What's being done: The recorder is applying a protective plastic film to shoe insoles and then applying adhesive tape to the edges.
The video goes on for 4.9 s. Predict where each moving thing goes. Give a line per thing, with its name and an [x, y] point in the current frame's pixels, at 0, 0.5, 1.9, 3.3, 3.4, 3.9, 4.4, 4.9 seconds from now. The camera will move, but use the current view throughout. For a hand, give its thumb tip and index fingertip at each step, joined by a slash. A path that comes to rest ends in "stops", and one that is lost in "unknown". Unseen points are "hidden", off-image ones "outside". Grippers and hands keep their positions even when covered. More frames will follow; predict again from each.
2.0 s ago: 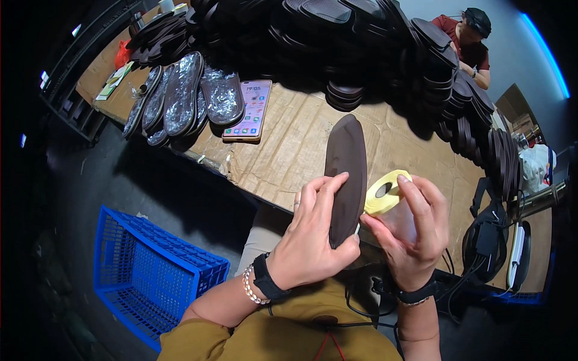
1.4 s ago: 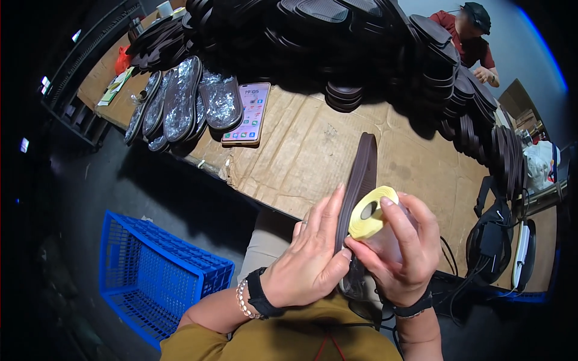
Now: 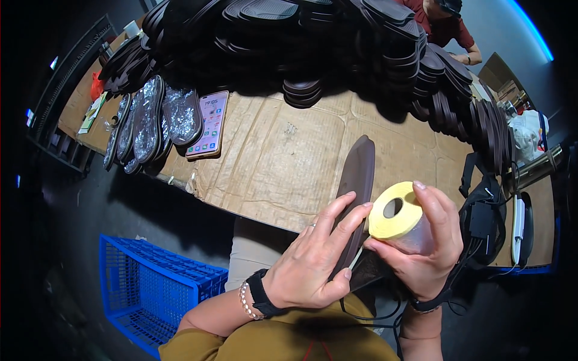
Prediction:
yellow tape roll with clear film: [403, 220] [399, 220] [403, 205] [397, 208] [397, 207] [402, 198] [397, 198] [395, 197]
left hand: [353, 272]/[360, 203] [352, 273]/[361, 201] [349, 253]/[363, 204] [359, 224]/[357, 198] [360, 225]/[357, 197] [364, 232]/[362, 199] [363, 225]/[361, 196] [358, 210]/[353, 199]
right hand: [370, 240]/[415, 184] [370, 238]/[412, 185] [377, 221]/[412, 178] [383, 226]/[397, 172] [380, 227]/[396, 171] [385, 214]/[410, 159] [380, 213]/[404, 160] [388, 206]/[406, 153]

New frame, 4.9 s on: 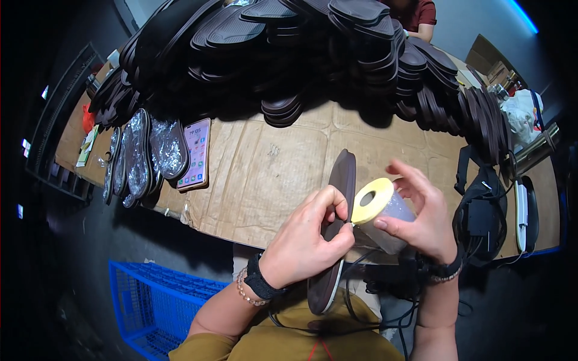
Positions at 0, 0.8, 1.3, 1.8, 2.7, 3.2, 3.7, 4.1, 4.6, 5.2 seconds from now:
yellow tape roll with clear film: [382, 210] [398, 182] [388, 188] [384, 191] [394, 194] [392, 184] [386, 184] [385, 183] [389, 180] [389, 165]
left hand: [345, 228]/[339, 218] [354, 240]/[346, 219] [353, 244]/[340, 215] [353, 241]/[340, 212] [358, 222]/[342, 192] [360, 225]/[346, 193] [357, 225]/[344, 190] [356, 209]/[339, 174] [357, 198]/[343, 153] [358, 203]/[352, 151]
right hand: [375, 221]/[391, 163] [376, 204]/[405, 152] [373, 207]/[397, 159] [371, 209]/[394, 161] [377, 211]/[399, 171] [376, 197]/[400, 161] [369, 197]/[393, 161] [370, 195]/[393, 159] [374, 195]/[392, 156] [373, 182]/[393, 137]

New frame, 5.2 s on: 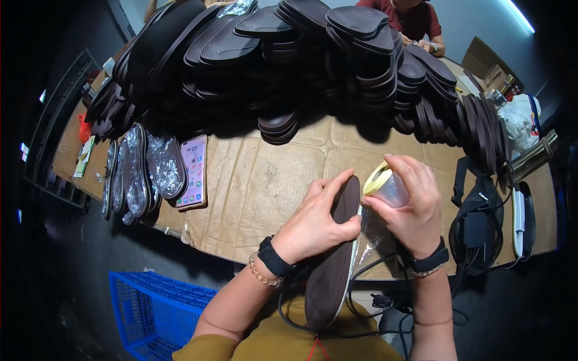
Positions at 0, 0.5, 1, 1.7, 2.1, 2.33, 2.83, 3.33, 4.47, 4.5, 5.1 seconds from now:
yellow tape roll with clear film: [386, 185] [382, 186] [382, 186] [387, 183] [381, 173] [381, 174] [378, 176] [381, 179] [379, 161] stops
left hand: [355, 221]/[349, 169] [355, 221]/[349, 170] [355, 209]/[349, 170] [351, 210]/[349, 173] [354, 210]/[350, 172] [353, 210]/[349, 172] [352, 201]/[346, 173] [357, 202]/[349, 173] [353, 205]/[348, 174] stops
right hand: [370, 201]/[390, 157] [367, 202]/[385, 157] [369, 197]/[386, 158] [374, 197]/[382, 158] [366, 190]/[382, 146] [366, 190]/[382, 146] [366, 187]/[380, 148] [368, 189]/[377, 154] [364, 177]/[381, 136] stops

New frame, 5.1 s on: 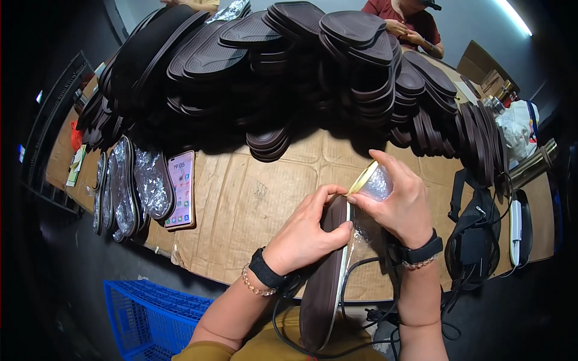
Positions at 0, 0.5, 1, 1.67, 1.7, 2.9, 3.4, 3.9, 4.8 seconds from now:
dark brown insole: [325, 273] [324, 271] [325, 277] [325, 291] [324, 292] [321, 295] [323, 302] [323, 305] [287, 266]
yellow tape roll with clear film: [370, 181] [370, 184] [376, 182] [405, 224] [405, 224] [388, 224] [389, 237] [398, 223] [340, 215]
left hand: [346, 227]/[342, 192] [347, 223]/[334, 190] [346, 240]/[337, 187] [342, 286]/[334, 213] [342, 287]/[335, 214] [340, 286]/[334, 218] [341, 281]/[339, 232] [344, 291]/[340, 235] [285, 261]/[278, 218]
right hand: [357, 195]/[375, 152] [352, 197]/[375, 160] [355, 202]/[384, 144] [373, 246]/[413, 171] [373, 245]/[414, 171] [362, 246]/[400, 176] [366, 260]/[396, 182] [367, 248]/[408, 176] [318, 241]/[361, 174]

